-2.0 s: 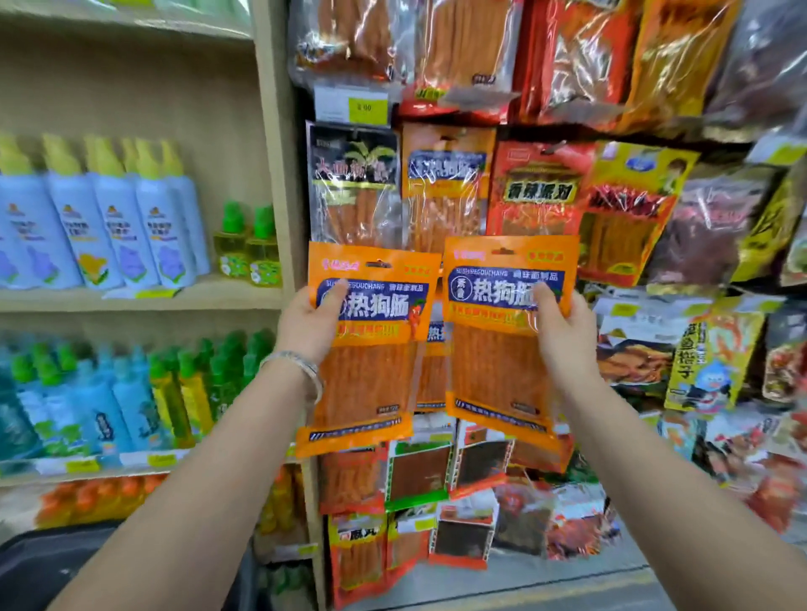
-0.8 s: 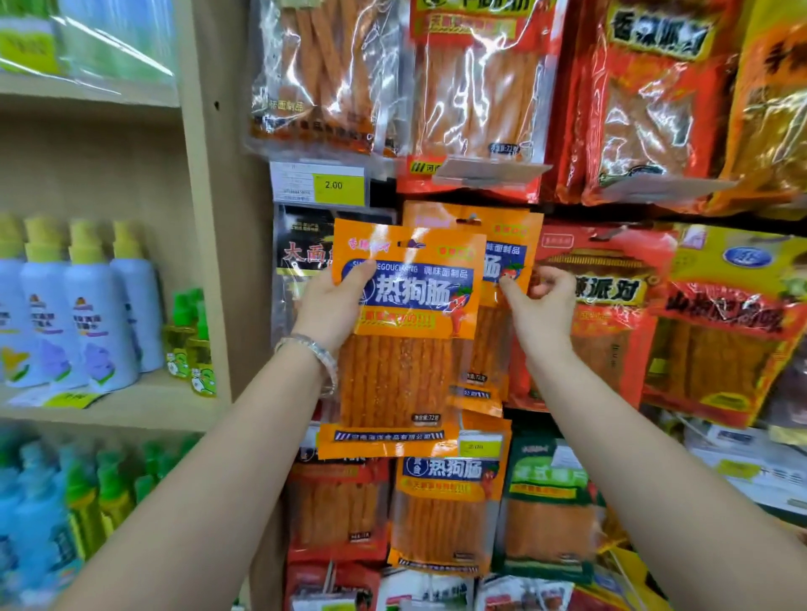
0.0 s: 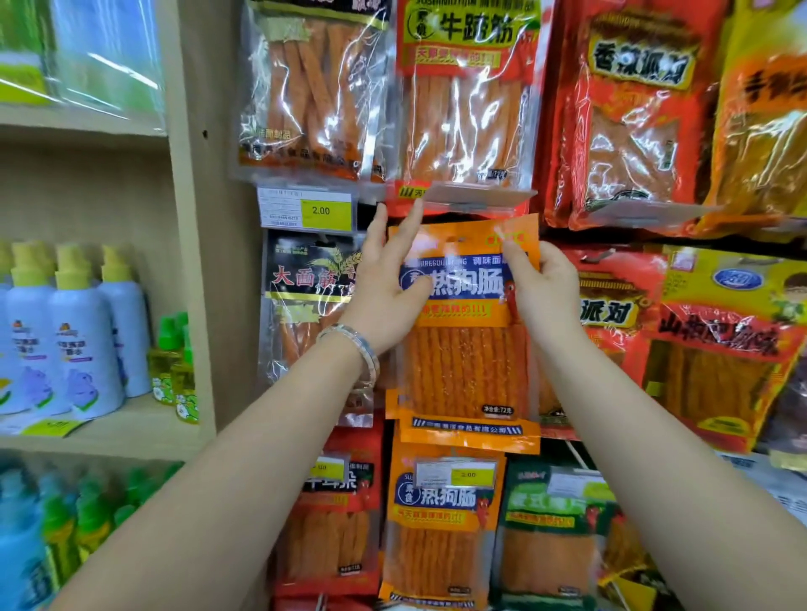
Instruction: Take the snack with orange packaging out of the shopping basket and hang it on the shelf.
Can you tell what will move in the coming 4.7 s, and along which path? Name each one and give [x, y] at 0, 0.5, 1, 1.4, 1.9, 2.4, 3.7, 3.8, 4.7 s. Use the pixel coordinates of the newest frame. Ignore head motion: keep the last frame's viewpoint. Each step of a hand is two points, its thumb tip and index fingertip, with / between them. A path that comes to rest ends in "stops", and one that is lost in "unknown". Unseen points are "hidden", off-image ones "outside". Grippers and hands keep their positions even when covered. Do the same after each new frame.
orange hot-dog snack packet: [467, 334] [450, 328] [446, 317] [450, 352] stops
left hand: [426, 274]/[421, 196] [432, 380]/[434, 322] [400, 392]/[427, 335] [422, 421]/[427, 376] outside outside outside outside outside
right hand: [508, 240]/[508, 264] [478, 327]/[510, 289] [453, 409]/[477, 339] [471, 408]/[481, 369] outside outside outside outside outside

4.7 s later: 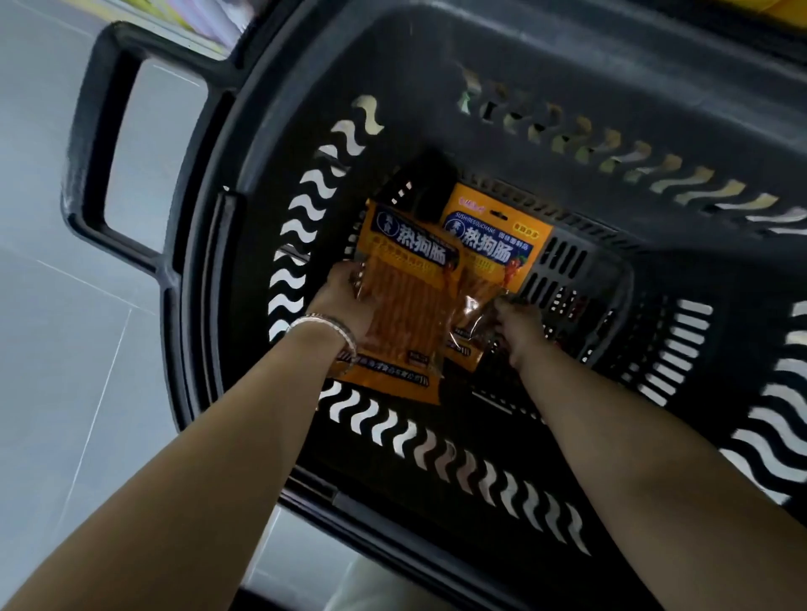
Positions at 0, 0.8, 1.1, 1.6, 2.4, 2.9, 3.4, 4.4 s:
orange hot-dog snack packet: [400, 302] [470, 280] [720, 281] hidden hidden hidden hidden hidden
orange hot-dog snack packet: [489, 267] [666, 314] outside hidden hidden hidden hidden hidden
left hand: [375, 290]/[354, 258] [425, 249]/[402, 250] [680, 303]/[641, 253] unknown
right hand: [492, 299]/[489, 307] [709, 307]/[689, 292] outside unknown

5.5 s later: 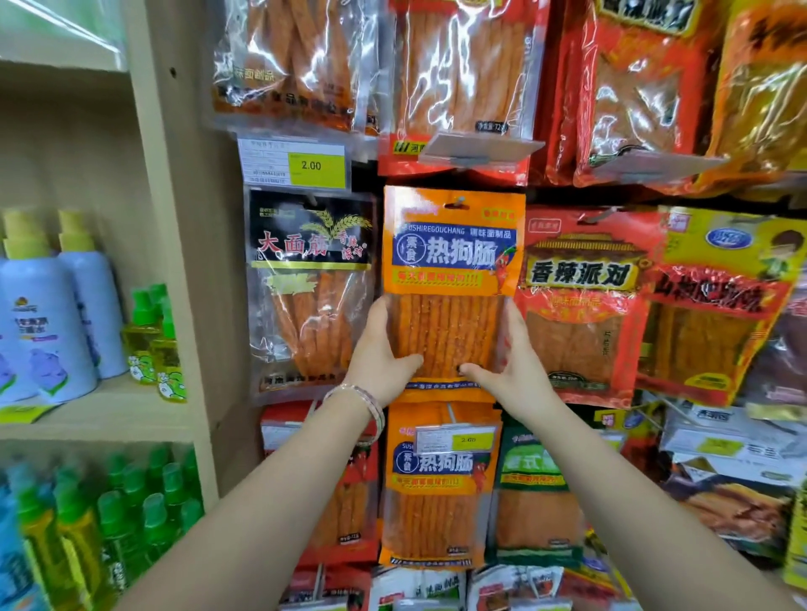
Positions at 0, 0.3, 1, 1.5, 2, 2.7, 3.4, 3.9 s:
red spicy snack packet: [584, 302] [584, 302] [577, 302] [576, 308] [595, 315] [590, 309] [604, 306] [604, 306]
left hand: [419, 351]/[389, 290] [421, 356]/[386, 277] [499, 359]/[523, 316] [545, 344]/[532, 287] [548, 327]/[519, 277] [541, 313]/[512, 261] [701, 343]/[692, 298] [694, 315]/[654, 271]
right hand: [459, 365]/[506, 295] [457, 367]/[517, 297] [607, 315]/[648, 290] [614, 283]/[608, 290] [641, 275]/[646, 264] [605, 316]/[655, 273] [746, 293]/[750, 287] [762, 305]/[740, 285]

